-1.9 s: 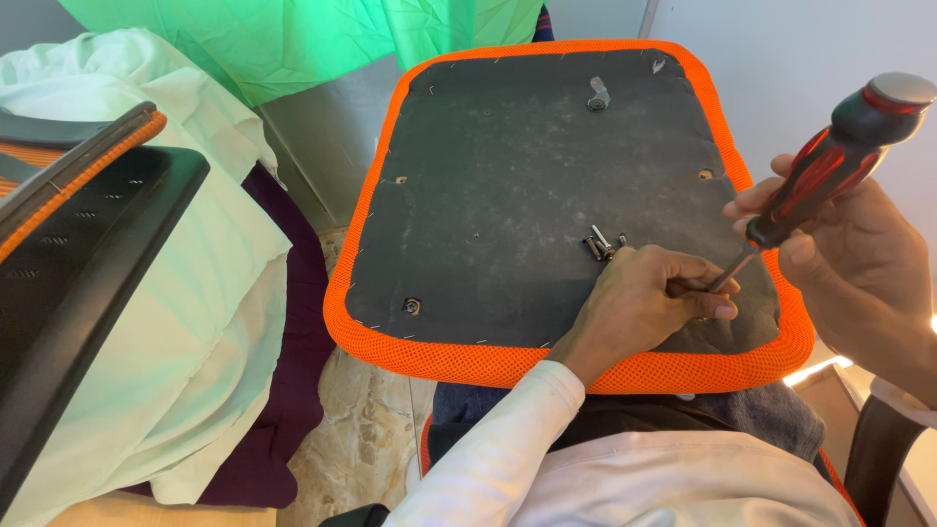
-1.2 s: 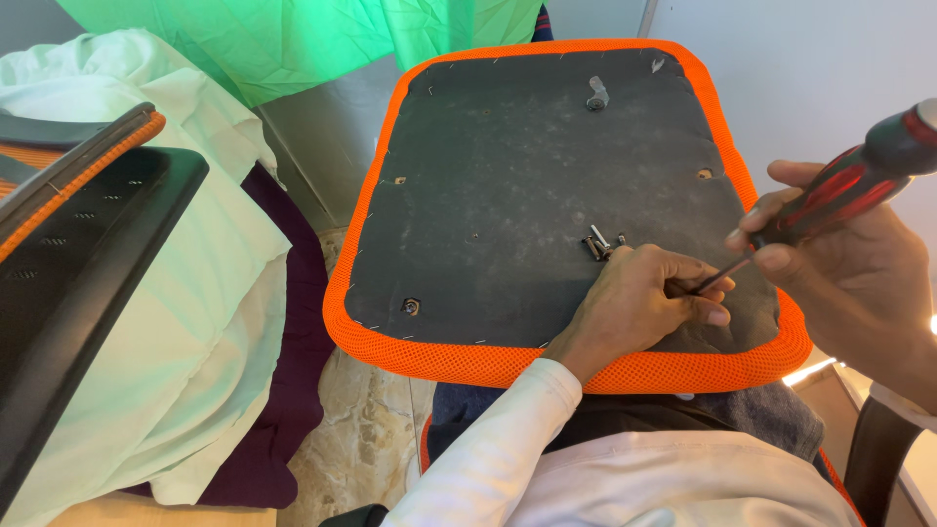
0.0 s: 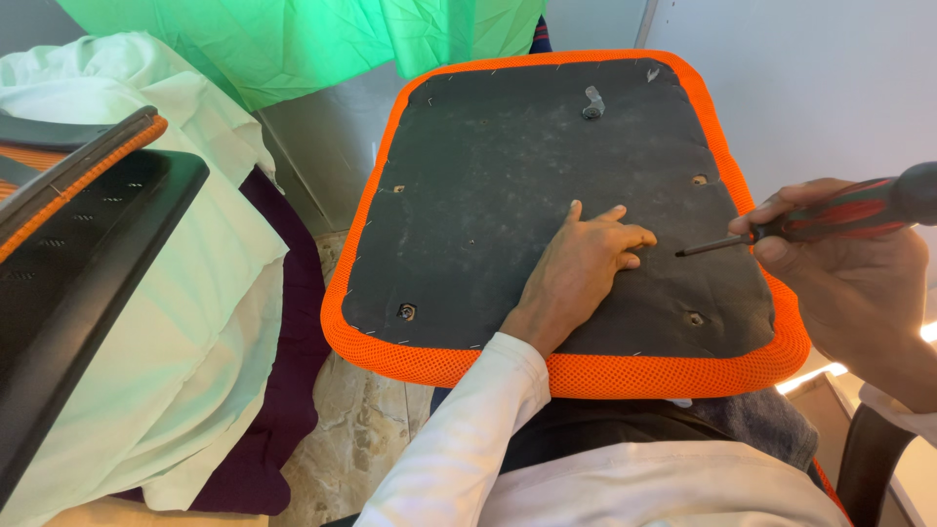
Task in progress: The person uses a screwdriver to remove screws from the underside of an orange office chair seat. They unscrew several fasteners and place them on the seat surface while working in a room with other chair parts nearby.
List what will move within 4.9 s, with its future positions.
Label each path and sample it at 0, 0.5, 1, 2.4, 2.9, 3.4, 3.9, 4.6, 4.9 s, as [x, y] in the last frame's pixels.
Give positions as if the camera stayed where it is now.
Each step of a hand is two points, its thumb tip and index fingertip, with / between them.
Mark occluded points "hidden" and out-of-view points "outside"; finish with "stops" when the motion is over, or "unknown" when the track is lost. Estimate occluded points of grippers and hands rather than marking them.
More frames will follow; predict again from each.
red and black screwdriver: [827, 218] [830, 201] [823, 187] [824, 166] [796, 179] [769, 196] [675, 218] [603, 254] [586, 263]
orange chair seat with black underside: [552, 220] [552, 220] [552, 222] [566, 216] stops
left hand: [639, 254]/[655, 236] [495, 203]/[488, 185] [411, 249]/[399, 223] [436, 267]/[421, 245] [472, 294]/[446, 259] [474, 295]/[477, 283] [479, 356]/[477, 341] [464, 345]/[481, 332] [465, 347]/[483, 333]
right hand: [768, 243]/[783, 209] [780, 237]/[783, 184] [772, 235]/[775, 180] [767, 211]/[798, 149] [762, 220]/[789, 170] [738, 242]/[761, 202] [638, 269]/[640, 205] [570, 285]/[583, 223] [549, 299]/[563, 234]

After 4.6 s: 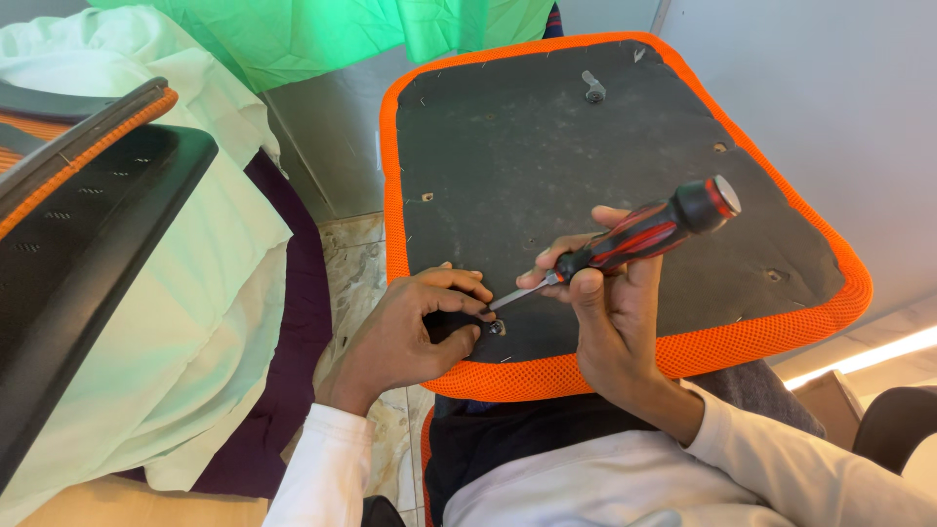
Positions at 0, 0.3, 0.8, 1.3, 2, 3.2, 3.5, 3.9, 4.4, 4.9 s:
red and black screwdriver: [622, 244] [605, 254] [599, 251] [479, 230] [500, 230] [507, 247] [503, 235] [493, 226] [503, 218] [509, 215]
left hand: [474, 335]/[491, 322] [475, 337]/[494, 323] [475, 337]/[494, 325] [493, 325]/[502, 303] [506, 326]/[507, 309] [516, 338]/[488, 328] [516, 338]/[488, 327] [511, 323]/[506, 308] stops
right hand: [588, 275]/[601, 214] [566, 289]/[581, 224] [560, 291]/[571, 227] [480, 289]/[488, 233] [487, 296]/[492, 247] [518, 324]/[492, 250] [510, 284]/[503, 239] [512, 294]/[493, 237] [523, 262]/[484, 244] [521, 264]/[494, 248]

